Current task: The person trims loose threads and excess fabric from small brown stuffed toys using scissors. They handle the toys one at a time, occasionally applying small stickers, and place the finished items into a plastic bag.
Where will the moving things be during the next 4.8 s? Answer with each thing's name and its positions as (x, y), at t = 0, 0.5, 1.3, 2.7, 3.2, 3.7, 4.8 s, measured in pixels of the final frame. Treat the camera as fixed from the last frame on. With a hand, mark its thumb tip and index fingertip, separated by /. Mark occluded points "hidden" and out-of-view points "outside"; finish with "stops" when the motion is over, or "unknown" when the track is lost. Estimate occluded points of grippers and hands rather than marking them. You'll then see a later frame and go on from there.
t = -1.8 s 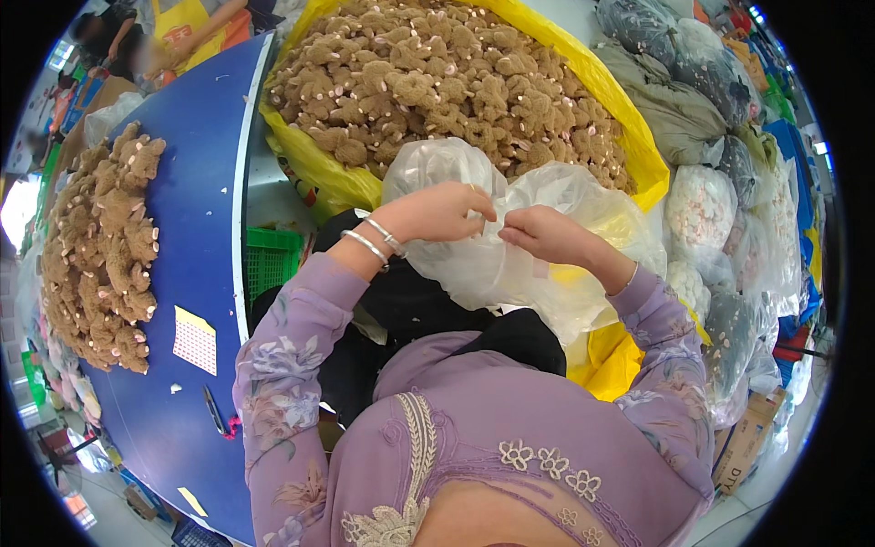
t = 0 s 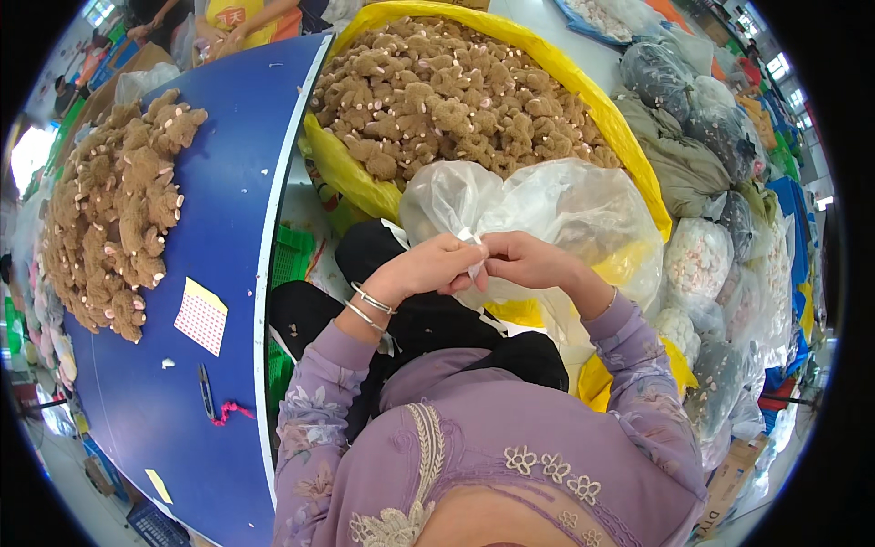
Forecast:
clear plastic bag: (526, 232) (515, 235) (524, 225) (511, 210) (498, 221) (505, 220) (570, 272)
white ribbon strip: (473, 250) (466, 258) (536, 179) (456, 217) (436, 213) (438, 218) (577, 268)
left hand: (482, 253)/(477, 286) (455, 290)/(439, 298) (503, 223)/(514, 217) (439, 208)/(469, 213) (450, 217)/(461, 223) (447, 217)/(475, 218) (374, 264)/(396, 274)
right hand: (485, 261)/(474, 269) (544, 142)/(542, 160) (551, 117)/(545, 138) (499, 251)/(507, 251) (470, 222)/(454, 210) (482, 211)/(475, 217) (626, 287)/(617, 284)

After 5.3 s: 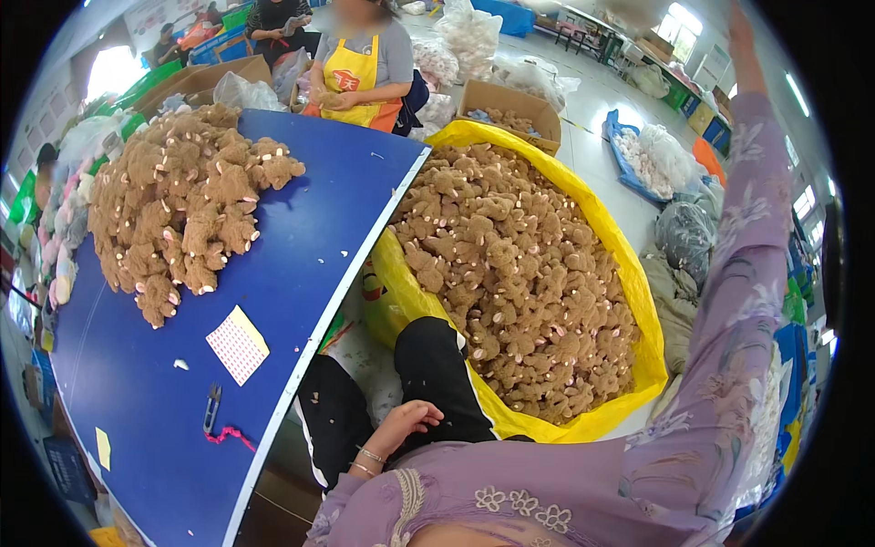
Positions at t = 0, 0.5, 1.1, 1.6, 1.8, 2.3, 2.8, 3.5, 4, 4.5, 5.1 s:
thread snips with pink cord: (212, 409) (212, 409) (212, 409) (212, 409) (211, 400) (276, 383) (349, 346) (311, 273) (321, 245) (318, 270) (315, 264)
sheet of red stickers: (238, 345) (238, 345) (238, 345) (238, 345) (238, 345) (231, 352) (147, 459) (150, 494) stops
bunch of brown plush toys: hidden hidden hidden hidden hidden hidden hidden hidden hidden (218, 236) (217, 267)
left hand: (424, 408)/(436, 411) (317, 444)/(324, 434) (201, 477)/(209, 478) (214, 496)/(216, 493) (220, 496)/(220, 494) (239, 383)/(226, 361) (171, 456)/(148, 443) outside/(323, 532) (232, 468)/(234, 463) (170, 241)/(154, 234) (234, 270)/(209, 246)
right hand: (684, 36)/(670, 27) (440, 330)/(438, 328) (407, 351)/(408, 342) (236, 404)/(229, 386) (213, 422)/(221, 407) (297, 393)/(296, 378) (347, 342)/(354, 351) (296, 273)/(315, 280) (311, 246)/(327, 256) (306, 267)/(324, 273) (305, 262)/(320, 265)

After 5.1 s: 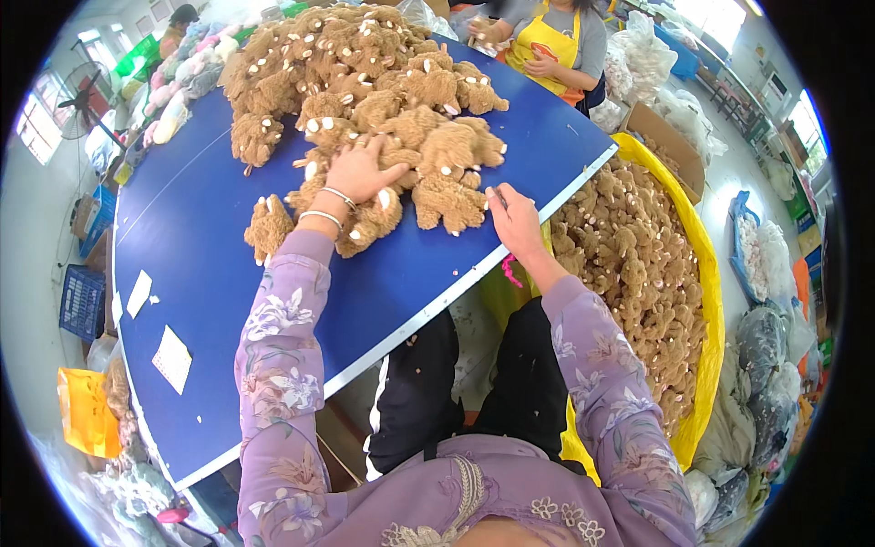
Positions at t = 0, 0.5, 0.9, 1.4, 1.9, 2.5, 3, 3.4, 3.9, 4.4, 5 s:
thread snips with pink cord: (500, 200) (515, 204) (499, 252) (527, 245) (488, 235) (486, 249) (485, 260) (486, 261) (518, 230) (533, 237) (531, 256)
brown plush toy: (448, 202) (458, 229) (464, 243) (473, 256) (466, 260) (471, 259) (475, 257) (478, 256) (488, 259) (484, 271) (486, 263)
bunch of brown plush toys: (383, 157) (411, 183) stops
left hand: (403, 168)/(379, 134) (424, 275)/(426, 263) (465, 259)/(457, 233) (469, 269)/(459, 260) (468, 269)/(463, 267) (463, 261)/(457, 260) (460, 257)/(457, 262) (461, 255)/(457, 260) (481, 277)/(476, 278) (482, 281)/(478, 251) (479, 275)/(466, 266)
right hand: (489, 193)/(499, 203) (496, 201)/(495, 204) (479, 264)/(485, 249) (495, 248)/(501, 255) (492, 224)/(480, 254) (486, 246)/(492, 252) (490, 268)/(504, 270) (488, 269)/(503, 269) (500, 242)/(503, 237) (509, 241)/(504, 236) (504, 258)/(511, 247)

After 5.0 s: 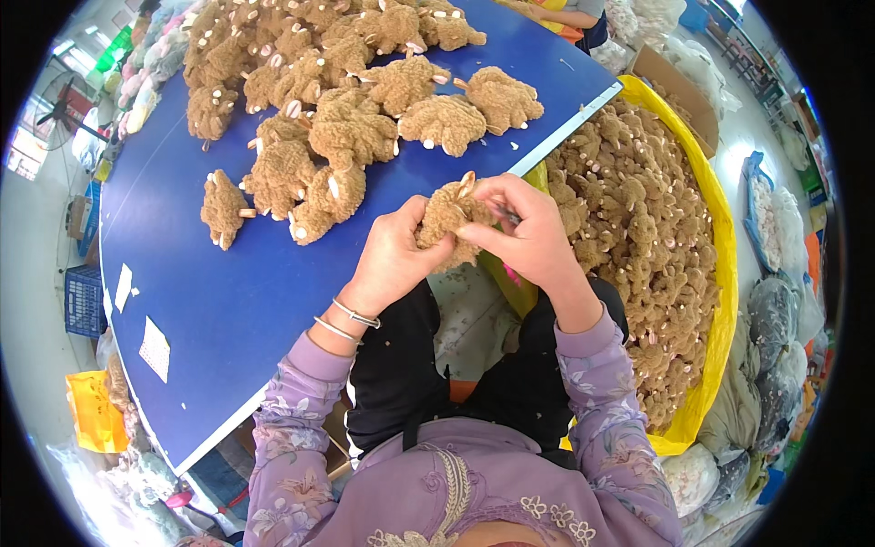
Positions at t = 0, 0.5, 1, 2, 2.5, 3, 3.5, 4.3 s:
thread snips with pink cord: (503, 215) (536, 168) (472, 202) (511, 169) (508, 174) (505, 178) (500, 183) (495, 174)
brown plush toy: (453, 222) (451, 228) (450, 227) (462, 228) (497, 212) (444, 192) (421, 171) (452, 207)
left hand: (447, 236)/(433, 225) (448, 237)/(437, 222) (450, 236)/(435, 223) (456, 245)/(440, 230) (420, 198)/(439, 180) (424, 190)/(434, 188) (391, 175)/(407, 208) (424, 196)/(424, 222)
right hand: (472, 216)/(482, 202) (511, 174)/(503, 187) (471, 212)/(494, 217) (495, 176)/(492, 204) (496, 196)/(483, 176) (484, 186)/(474, 181) (469, 190)/(471, 185) (462, 189)/(466, 159)

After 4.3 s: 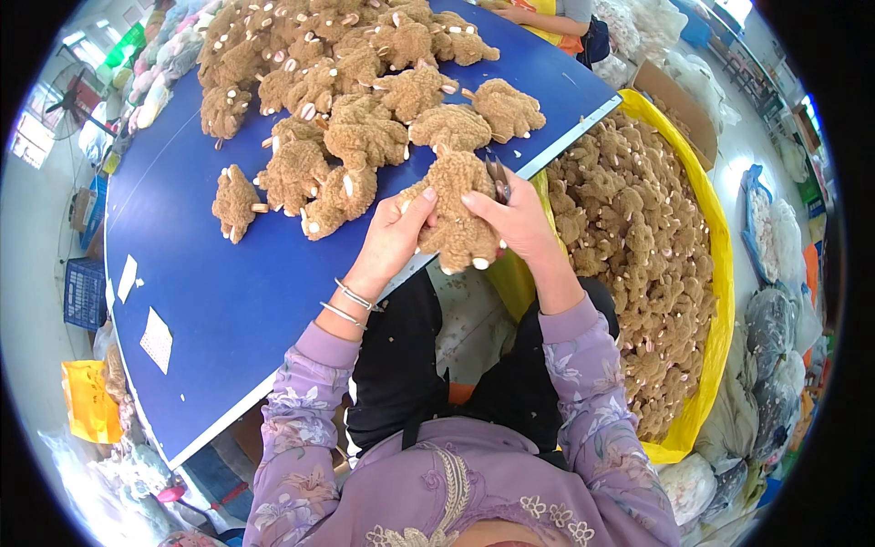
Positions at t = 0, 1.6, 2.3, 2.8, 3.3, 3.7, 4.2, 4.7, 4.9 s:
thread snips with pink cord: (499, 179) (503, 177) (501, 180) (496, 178) (499, 175) (380, 215) (178, 323) (367, 334) (383, 319)
sheet of red stickers: (156, 339) (156, 339) (156, 339) (156, 339) (156, 339) (156, 339) (153, 342) (299, 297) (338, 299)
brown plush toy: (458, 209) (455, 195) (458, 198) (456, 197) (456, 194) (316, 304) (256, 407) (360, 424) (404, 376)
left hand: (433, 197)/(431, 222) (431, 210)/(438, 198) (449, 219)/(442, 203) (441, 217)/(446, 209) (440, 211)/(441, 203) (305, 326)/(304, 319) (252, 414)/(252, 407) (349, 424)/(355, 418) (391, 378)/(402, 374)
right hand: (468, 192)/(472, 165) (474, 179)/(468, 160) (473, 183)/(469, 159) (469, 183)/(464, 160) (469, 181)/(463, 162) (366, 209)/(360, 211) (179, 346)/(170, 339) (369, 337)/(338, 317) (408, 303)/(397, 294)

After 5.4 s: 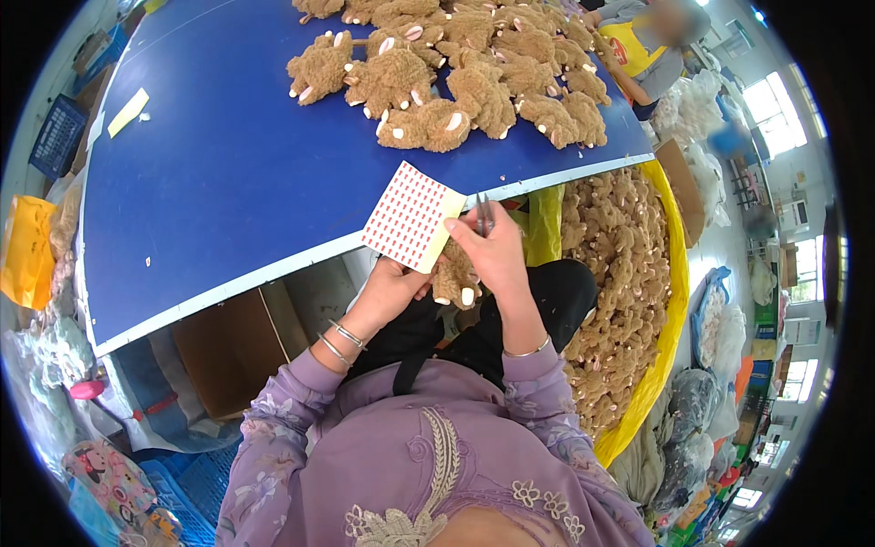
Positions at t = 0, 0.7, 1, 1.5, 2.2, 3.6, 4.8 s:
thread snips with pink cord: (484, 216) (523, 240) (537, 244) (545, 241) (547, 252) (531, 228) (632, 246)
sheet of red stickers: (413, 216) (466, 225) (472, 230) (477, 232) (477, 232) (374, 216) (328, 220)
brown plush toy: (454, 276) (487, 280) (505, 243) (504, 269) (507, 262) (455, 226) (478, 287)
left hand: (434, 266)/(443, 262) (468, 247)/(467, 223) (477, 247)/(477, 221) (478, 247)/(480, 221) (480, 254)/(487, 224) (412, 225)/(431, 213) (473, 318)/(469, 301)
right hand: (450, 220)/(466, 223) (485, 236)/(493, 213) (494, 238)/(512, 218) (501, 239)/(515, 238) (506, 243)/(520, 238) (495, 221)/(496, 222) (608, 238)/(598, 232)

